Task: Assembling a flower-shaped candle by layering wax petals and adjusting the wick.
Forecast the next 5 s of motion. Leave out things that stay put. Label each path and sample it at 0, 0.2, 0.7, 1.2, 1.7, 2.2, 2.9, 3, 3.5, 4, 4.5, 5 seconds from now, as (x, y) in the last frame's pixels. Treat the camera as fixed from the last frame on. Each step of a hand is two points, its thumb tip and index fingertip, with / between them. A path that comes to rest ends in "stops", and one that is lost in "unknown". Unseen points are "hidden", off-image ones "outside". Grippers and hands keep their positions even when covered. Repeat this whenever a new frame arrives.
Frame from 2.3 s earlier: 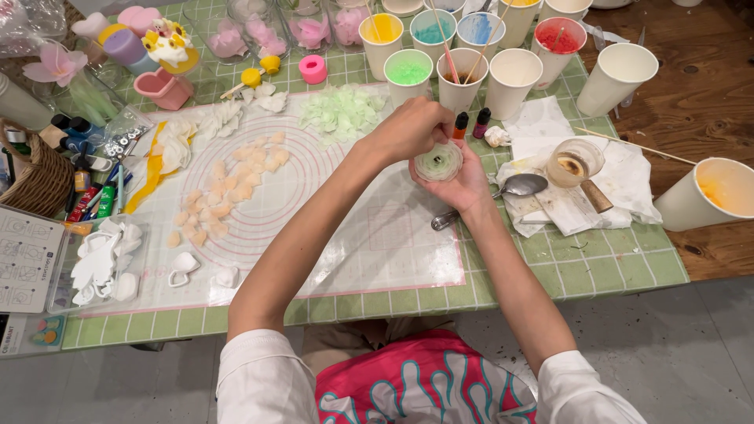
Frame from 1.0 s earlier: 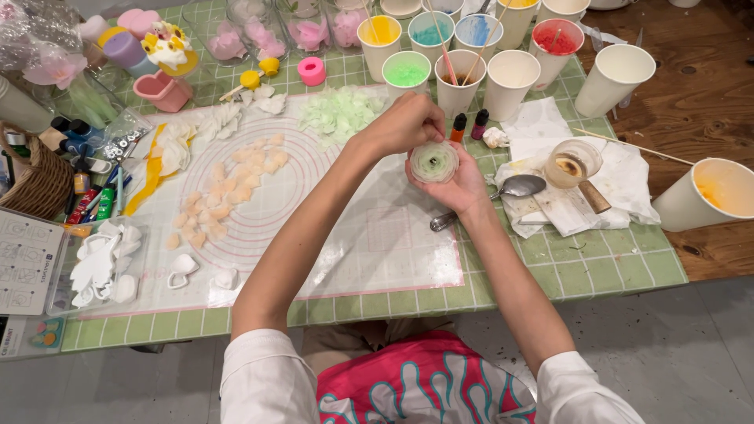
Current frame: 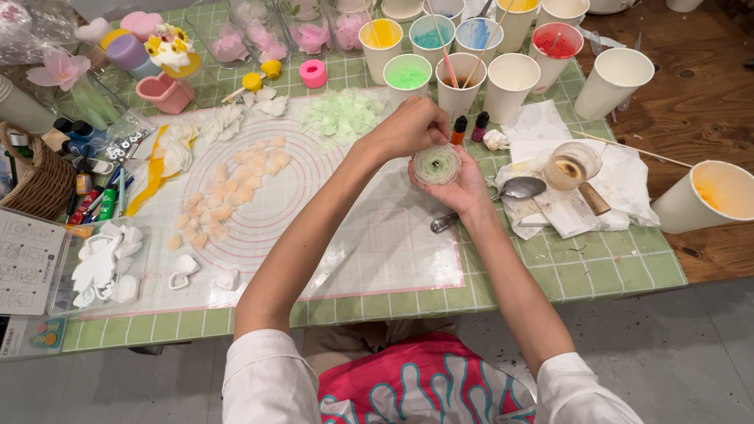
pale green wax flower candle: (436, 165) (441, 158) (447, 155) (445, 155) (446, 156) (451, 150) (454, 146) (455, 144) (459, 129) (442, 134) stops
left hand: (436, 139)/(443, 135) (443, 133)/(447, 129) (442, 131)/(449, 124) (440, 133)/(448, 127) (441, 132)/(448, 128) (445, 126)/(451, 121) (455, 123)/(460, 118) (455, 123)/(460, 111) (451, 159)/(443, 115) (425, 140)/(425, 116) (418, 134)/(420, 121) (420, 132)/(420, 119)
right hand: (449, 140)/(434, 139) (455, 138)/(436, 134) (456, 134)/(443, 128) (457, 136)/(441, 130) (456, 138)/(442, 130) (459, 135)/(444, 127) (465, 131)/(453, 119) (466, 131)/(452, 118) (486, 122)/(459, 104) (462, 130)/(436, 118) stops

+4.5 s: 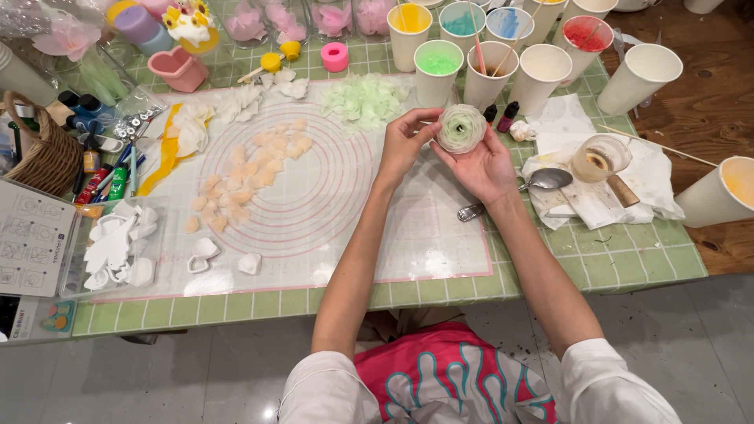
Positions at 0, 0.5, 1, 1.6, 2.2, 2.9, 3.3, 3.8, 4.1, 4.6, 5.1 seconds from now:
pale green wax flower candle: (459, 128) (462, 128) (458, 128) (454, 129) (447, 127) (409, 112) (403, 113) (400, 112) (398, 110) (401, 106) (412, 74)
small glass cup with wooden handle: (600, 159) (600, 159) (600, 159) (600, 159) (600, 159) (600, 159) (598, 147) (541, 132) (458, 139) (442, 140) (446, 134)
left hand: (440, 125)/(442, 112) (443, 123)/(443, 110) (439, 123)/(441, 111) (464, 164)/(427, 85) (466, 160)/(427, 91) (438, 133)/(367, 77) (434, 133)/(364, 80) (429, 131)/(360, 79) (429, 129)/(358, 76) (429, 126)/(361, 72) (440, 98)/(369, 32)
right hand: (486, 122)/(460, 109) (484, 122)/(460, 110) (483, 121)/(459, 110) (479, 115)/(445, 109) (477, 113)/(442, 113) (634, 180)/(658, 178) (608, 173)/(608, 193) (571, 155)/(562, 164) (483, 156)/(478, 164) (455, 165)/(463, 165) (462, 168)/(464, 168)

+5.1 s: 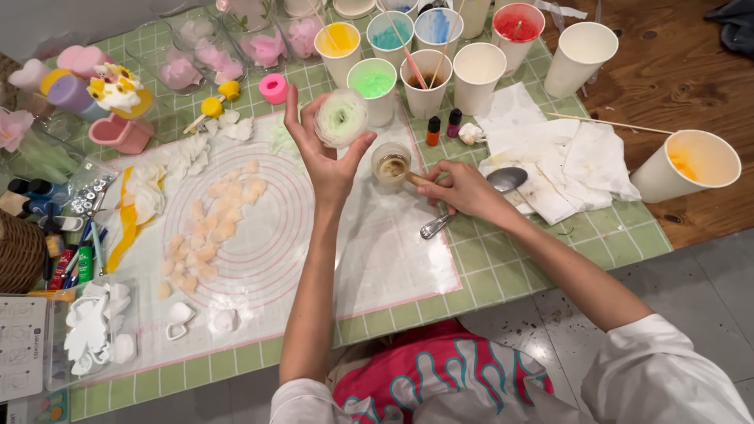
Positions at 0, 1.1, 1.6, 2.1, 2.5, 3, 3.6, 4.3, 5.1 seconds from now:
pale green wax flower candle: (342, 118) outside outside outside outside outside outside outside outside
small glass cup with wooden handle: (392, 166) (404, 140) stops
left hand: (375, 136)/(290, 87) outside outside outside outside outside outside outside (436, 9)/outside
right hand: (419, 190)/(423, 188) outside outside outside outside outside outside outside outside

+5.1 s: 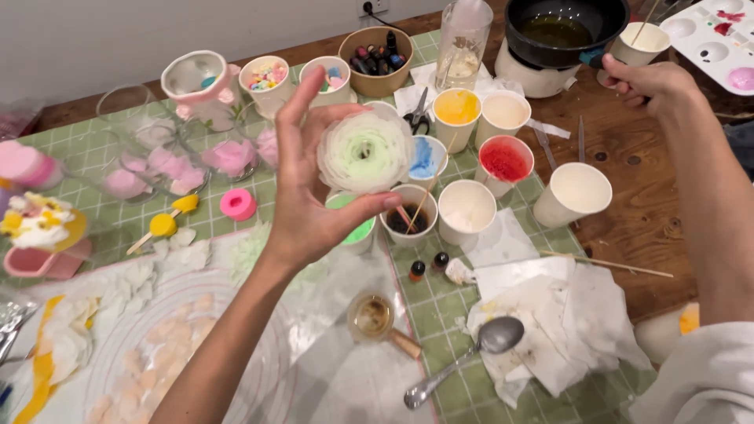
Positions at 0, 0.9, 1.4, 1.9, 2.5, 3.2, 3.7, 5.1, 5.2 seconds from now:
pale green wax flower candle: (365, 152) outside outside outside outside outside outside (317, 340) (317, 341)
black saucepan of melted wax: (564, 24) (682, 155) (618, 279) (599, 265) (587, 261) stops
left hand: (402, 204)/(315, 81) outside/(207, 386) outside outside outside/(315, 411) outside/(365, 394) outside/(341, 401) (288, 342)/(280, 320) (287, 340)/(282, 320)
right hand: (604, 59)/(610, 83) outside (714, 365)/(709, 388) (659, 363)/(658, 382) (654, 356)/(651, 377) (663, 366)/(634, 370) outside/(728, 399) (331, 304)/(287, 325) (330, 304)/(286, 324)

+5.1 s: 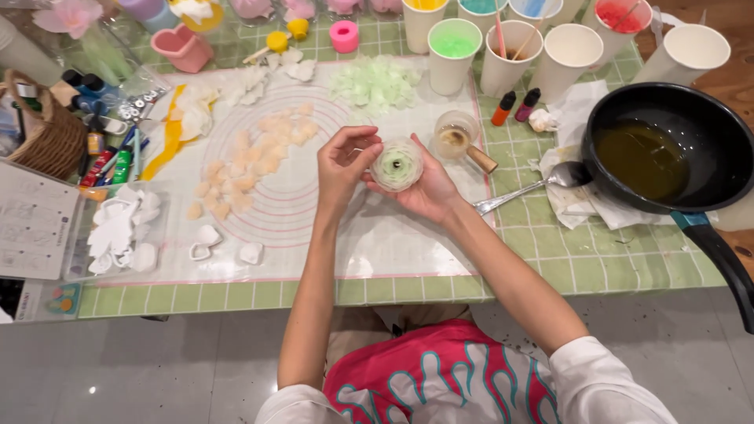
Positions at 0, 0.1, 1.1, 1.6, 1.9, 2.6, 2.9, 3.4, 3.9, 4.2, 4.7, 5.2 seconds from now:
pale green wax flower candle: (396, 164) (395, 166) (371, 177) (372, 176) (367, 174) (368, 175) (372, 176) (374, 174) (375, 181) (381, 178) stops
metal spoon: (533, 186) (533, 186) (539, 176) (526, 154) (534, 111) (607, 140) (618, 138) (647, 117) (650, 118) (649, 122) (647, 124) (625, 146)
left hand: (378, 148)/(374, 131) (377, 147)/(375, 132) (501, 195)/(505, 191) (486, 173)/(489, 164) (505, 125)/(509, 106) (584, 121)/(587, 135) (577, 117)/(584, 131) (602, 123)/(609, 130) (606, 137)/(612, 137) (609, 140)/(615, 140) (607, 144)/(616, 140) (610, 165)/(613, 152)
right hand: (416, 135)/(375, 145) (414, 135)/(373, 145) (391, 144)/(347, 160) (392, 144)/(351, 158) (387, 141)/(343, 166) (390, 142)/(346, 160) (393, 141)/(349, 160) (395, 141)/(351, 157) (392, 148)/(352, 164) (399, 145)/(357, 161) stops

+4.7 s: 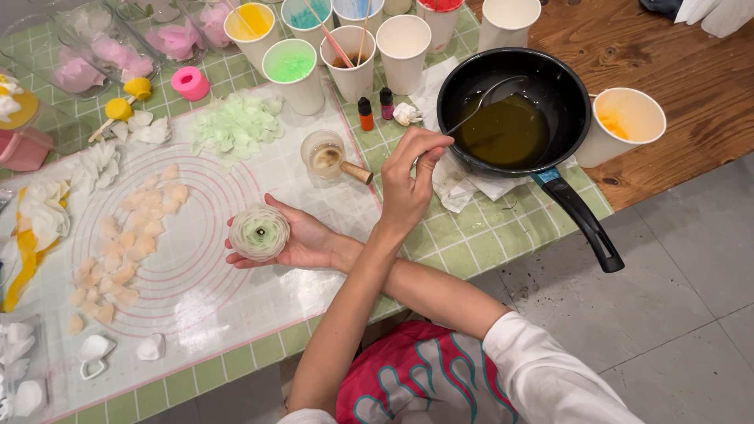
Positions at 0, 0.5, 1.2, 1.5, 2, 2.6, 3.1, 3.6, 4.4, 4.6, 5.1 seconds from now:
pale green wax flower candle: (259, 232) (257, 231) (269, 218) (273, 213) (273, 213) (276, 209) (298, 192) (305, 206) (303, 213) stops
metal spoon: (467, 118) (459, 142) (447, 158) (426, 189) (451, 195) (456, 196) (464, 220) stops
left hand: (441, 145)/(448, 140) (454, 163)/(450, 151) (427, 184)/(429, 175) (405, 221)/(405, 210) (448, 243)/(455, 231) (455, 242)/(471, 230) (213, 155)/(216, 145) (276, 187)/(276, 172) (284, 195)/(282, 179) stops
right hand: (268, 193)/(225, 224) (265, 192)/(222, 223) (281, 181)/(237, 206) (284, 176)/(241, 205) (284, 175)/(241, 202) (287, 174)/(244, 198) (313, 165)/(273, 176) (313, 171)/(276, 188) (308, 178)/(273, 192) stops

